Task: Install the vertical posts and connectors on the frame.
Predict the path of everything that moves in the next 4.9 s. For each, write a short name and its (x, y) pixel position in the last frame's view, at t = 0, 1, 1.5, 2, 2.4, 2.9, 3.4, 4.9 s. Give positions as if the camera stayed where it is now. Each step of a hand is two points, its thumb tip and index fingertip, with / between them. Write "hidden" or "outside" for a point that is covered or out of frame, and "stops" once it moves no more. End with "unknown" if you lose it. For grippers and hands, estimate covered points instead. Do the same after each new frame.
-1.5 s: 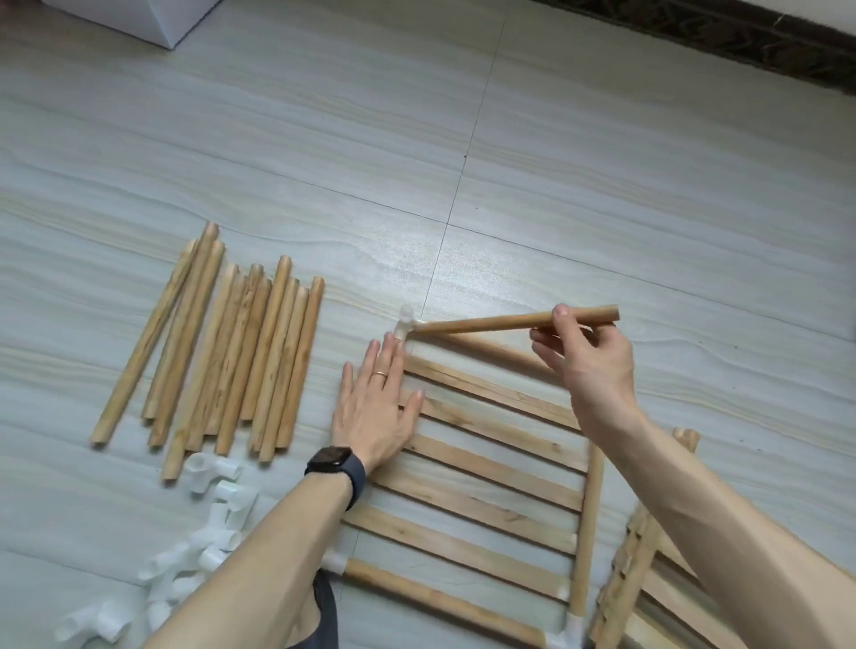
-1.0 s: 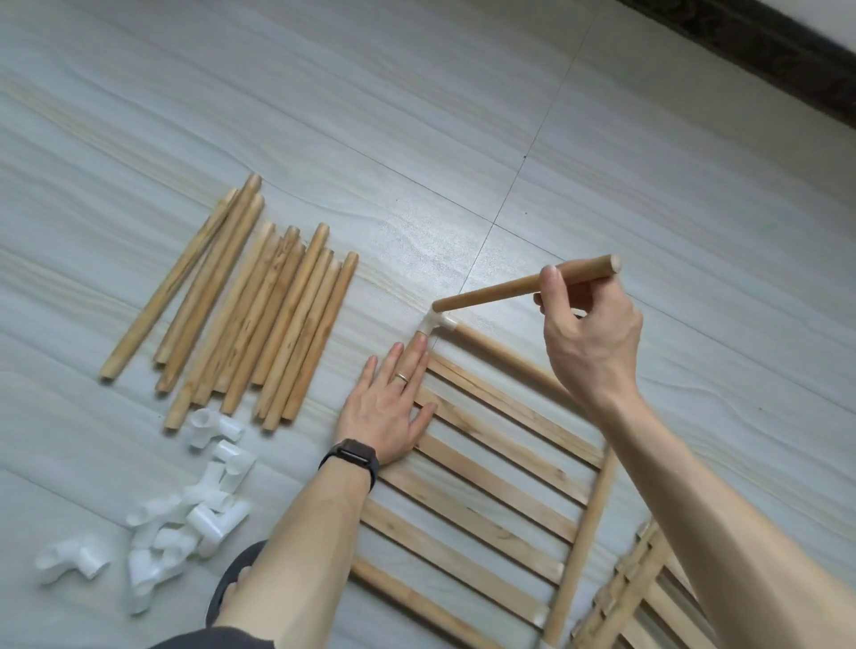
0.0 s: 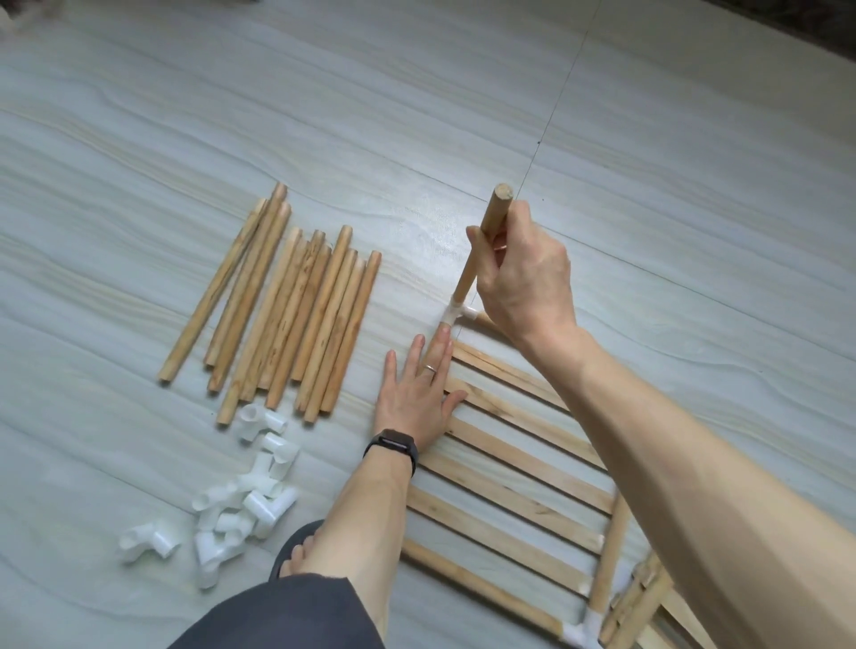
round wooden rod: (480, 246) (481, 169) stops
round wooden rod: (350, 332) (372, 319) (469, 455) (745, 457) (776, 443) (743, 376) (745, 329) (741, 252)
round wooden rod: (334, 343) (334, 343) (334, 343) (334, 343) (334, 343) (334, 343) (334, 343) (398, 364)
left hand: (462, 386)/(443, 335) (354, 359)/(344, 362) (470, 462)/(454, 470) (541, 459)/(545, 388) (538, 473)/(538, 396) (537, 473)/(537, 397) (554, 445)/(548, 372) (395, 381)/(355, 394)
right hand: (475, 226)/(496, 236) (431, 453)/(475, 400) (458, 429)/(441, 375) (711, 420)/(697, 419) (746, 409)/(720, 411) (712, 367)/(684, 403) (673, 348)/(688, 350) (464, 435)/(481, 370)

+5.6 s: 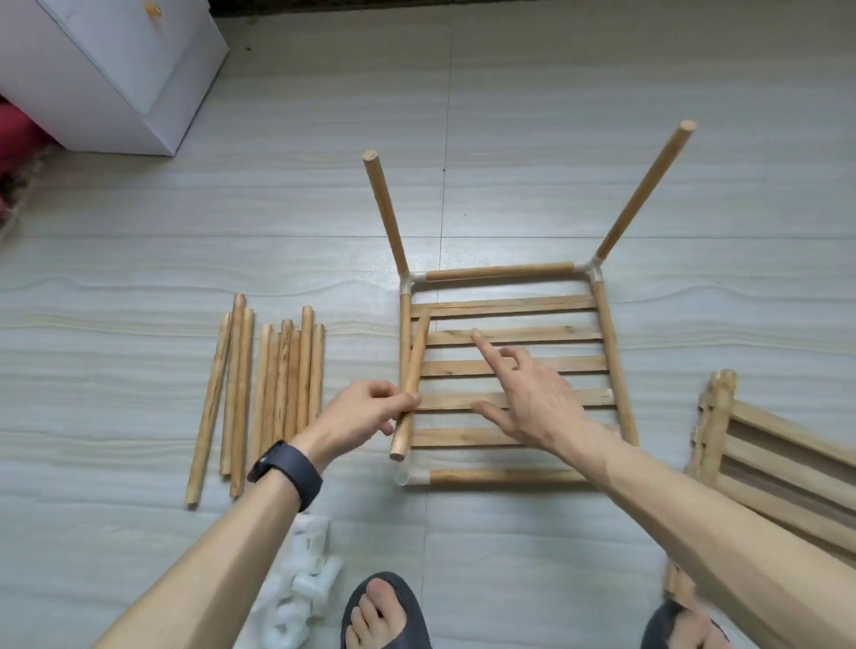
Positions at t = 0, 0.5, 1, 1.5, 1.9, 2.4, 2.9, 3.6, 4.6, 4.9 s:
round wooden rod: (412, 387) (782, 456) (801, 520) (742, 505) (736, 472) (732, 383) stops
round wooden rod: (316, 381) (316, 381) (316, 381) (316, 381) (316, 381) (316, 381) (316, 381) (384, 376) (519, 409) (507, 423)
left hand: (421, 393)/(413, 415) (574, 445)/(541, 384) (581, 460)/(541, 396) (582, 462)/(543, 395) (582, 454)/(546, 389) (424, 417)/(405, 378) (320, 417)/(296, 424) (378, 388)/(393, 399) (433, 406)/(428, 371) (432, 406)/(427, 370)
right hand: (471, 404)/(476, 330) (696, 419)/(675, 415) (713, 484)/(703, 490) (673, 477)/(681, 491) (677, 459)/(678, 474) (515, 490)/(526, 461) (461, 468)/(454, 409) (410, 369)/(413, 333) (461, 433)/(463, 430) (446, 446)/(449, 440)

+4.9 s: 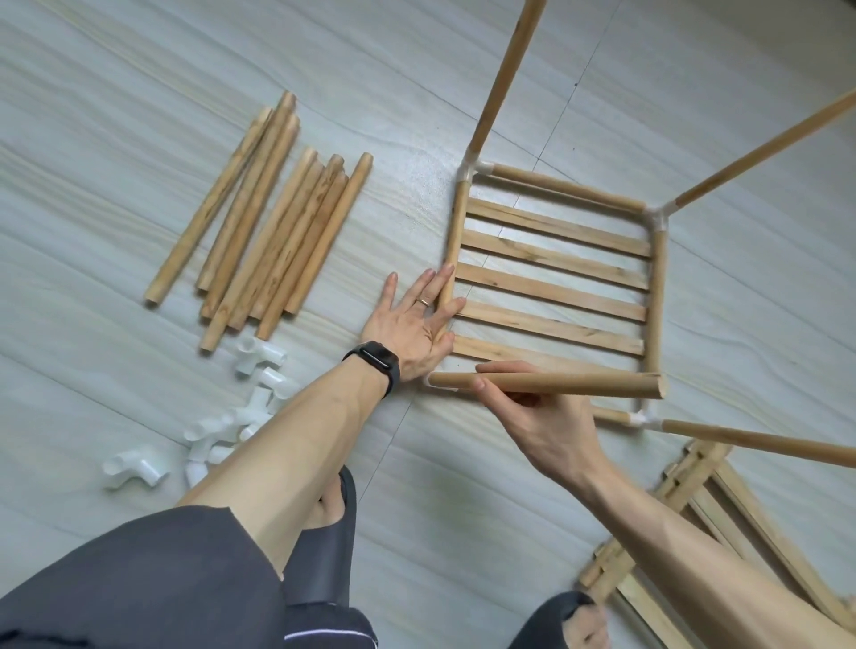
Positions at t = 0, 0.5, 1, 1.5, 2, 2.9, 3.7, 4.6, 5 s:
round wooden rod: (546, 384) (485, 367) (465, 368) (496, 375) hidden hidden (385, 455) stops
slatted wooden frame with white corners: (551, 293) (551, 293) (551, 293) (575, 298) (582, 304) (528, 372) stops
white plastic corner connector: (258, 353) (258, 353) (258, 353) hidden hidden hidden hidden (568, 206) (563, 186)
left hand: (452, 328)/(461, 290) (452, 329)/(460, 292) (461, 324)/(462, 291) (642, 331)/(602, 334) (525, 326)/(567, 354) (504, 321)/(483, 398) (266, 355)/(267, 347) (589, 146)/(549, 230) (601, 94)/(536, 162)
right hand: (477, 377)/(479, 373) (437, 374)/(447, 380) (484, 388)/(483, 386) (517, 400)/(513, 368) (521, 400)/(515, 363) (521, 410)/(492, 377) (487, 469)/(468, 448) (625, 213)/(640, 140) (622, 151)/(599, 139)

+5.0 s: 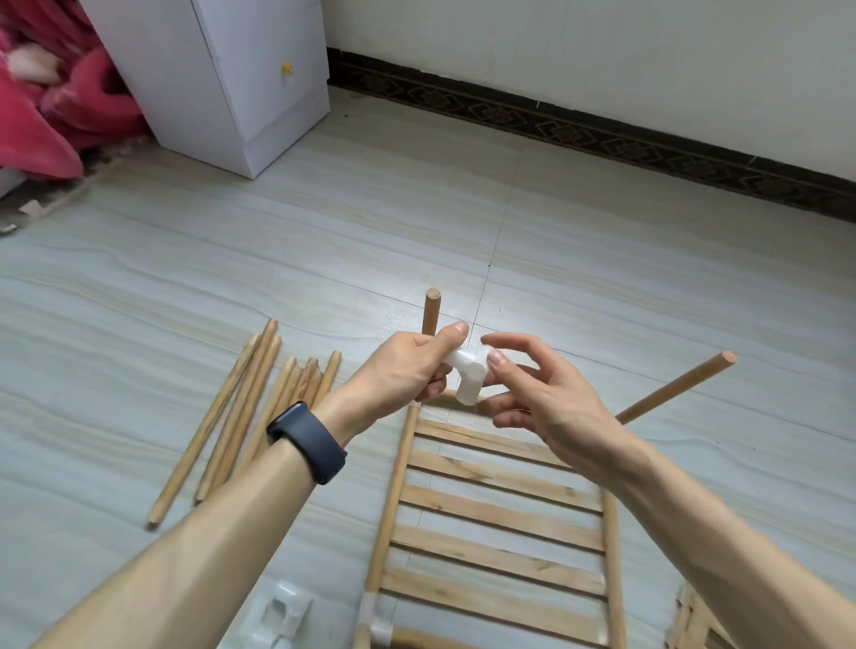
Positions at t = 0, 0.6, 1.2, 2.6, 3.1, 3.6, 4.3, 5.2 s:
white plastic corner connector: (468, 371) (473, 283) (442, 266) (447, 271) (442, 289) (447, 295) (458, 307) (439, 298)
left hand: (467, 320)/(435, 371) (409, 286)/(412, 290) (427, 268)/(431, 257) (437, 252)/(455, 266) (431, 265)/(447, 273) (439, 268)/(453, 285) (455, 280)/(464, 331) (294, 526)/(293, 506)
right hand: (488, 354)/(478, 342) (497, 291)/(483, 288) (456, 280)/(447, 281) (440, 279)/(455, 294) (462, 265)/(461, 270) (471, 280)/(471, 291) (441, 529)/(469, 467) (416, 566)/(443, 504)

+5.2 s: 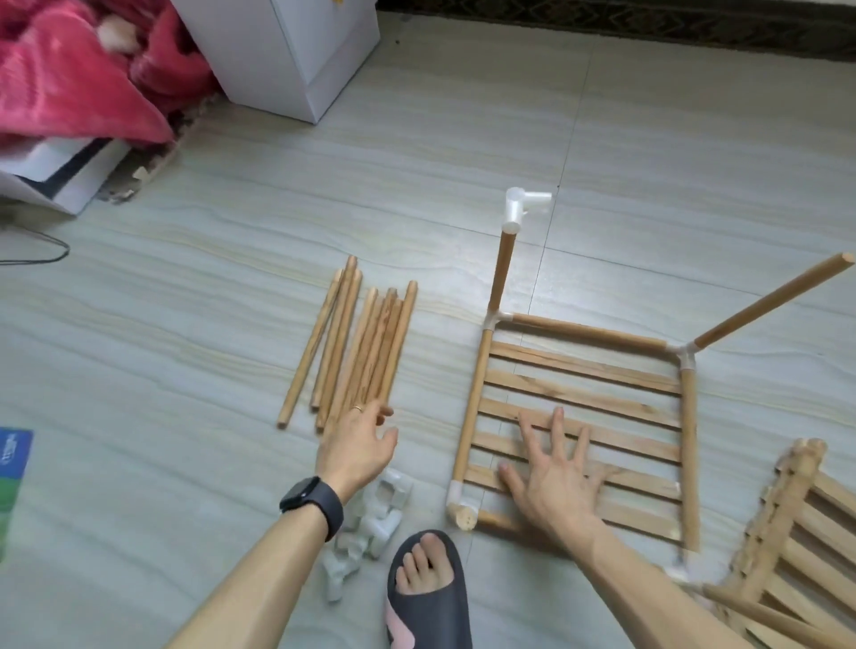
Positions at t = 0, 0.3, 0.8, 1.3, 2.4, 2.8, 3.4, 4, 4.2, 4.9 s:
white plastic corner connector: (393, 487) (400, 464) (412, 422) (427, 372) (464, 489) (474, 487) (482, 484) (499, 427) (507, 393) (503, 418)
left hand: (395, 424)/(391, 410) (398, 468)/(399, 461) (422, 474)/(404, 470) (407, 333)/(428, 366) (478, 517)/(471, 461) (483, 526)/(482, 461) (487, 509)/(498, 459) (505, 428)/(505, 405) (482, 371)/(526, 386) (509, 412)/(505, 448)
right hand: (500, 460)/(522, 411) (489, 496)/(502, 445) (491, 497)/(503, 446) (490, 480)/(504, 446) (480, 527)/(479, 517) (490, 532)/(500, 536) (540, 503)/(517, 523) (579, 524)/(539, 474) (583, 485)/(541, 444) (578, 473)/(540, 434)

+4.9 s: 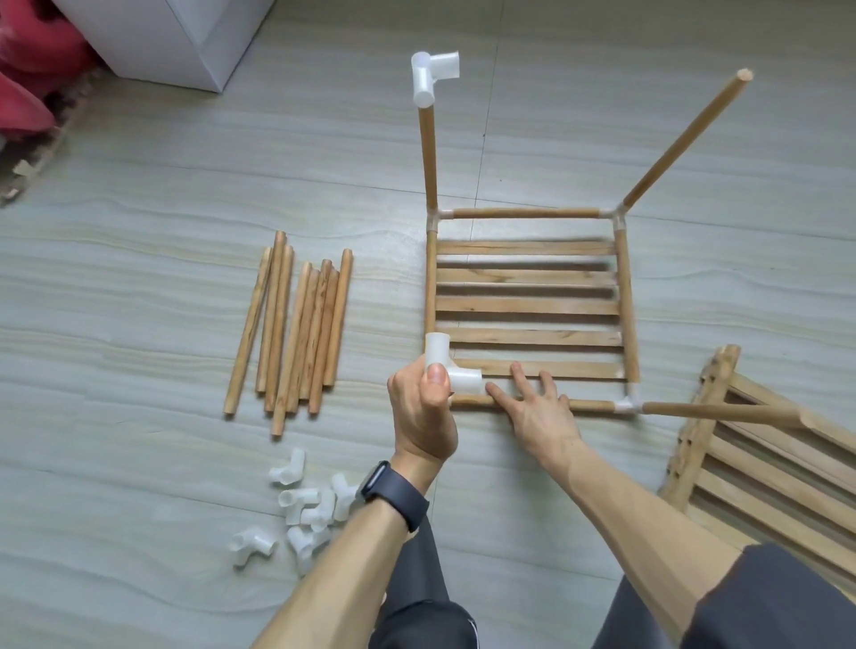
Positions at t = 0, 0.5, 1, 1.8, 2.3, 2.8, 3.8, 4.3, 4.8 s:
white plastic corner connector: (447, 369) (439, 362) (455, 329) (455, 329) (432, 336) (422, 335) (434, 345) (445, 352) (445, 352)
white plastic corner connector: (289, 470) (289, 470) (302, 463) (315, 456) (333, 413) (348, 328) outside outside outside
left hand: (436, 357)/(443, 395) (433, 359)/(449, 394) (323, 427)/(303, 415) (322, 456)/(306, 459) (345, 410)/(327, 406) (360, 309)/(358, 305) outside outside outside/(846, 334)
right hand: (529, 411)/(491, 382) (529, 435)/(499, 383) (444, 442)/(441, 388) (415, 391)/(437, 363) (403, 376)/(432, 336) (403, 384)/(421, 333) outside outside (834, 396)/(838, 376)

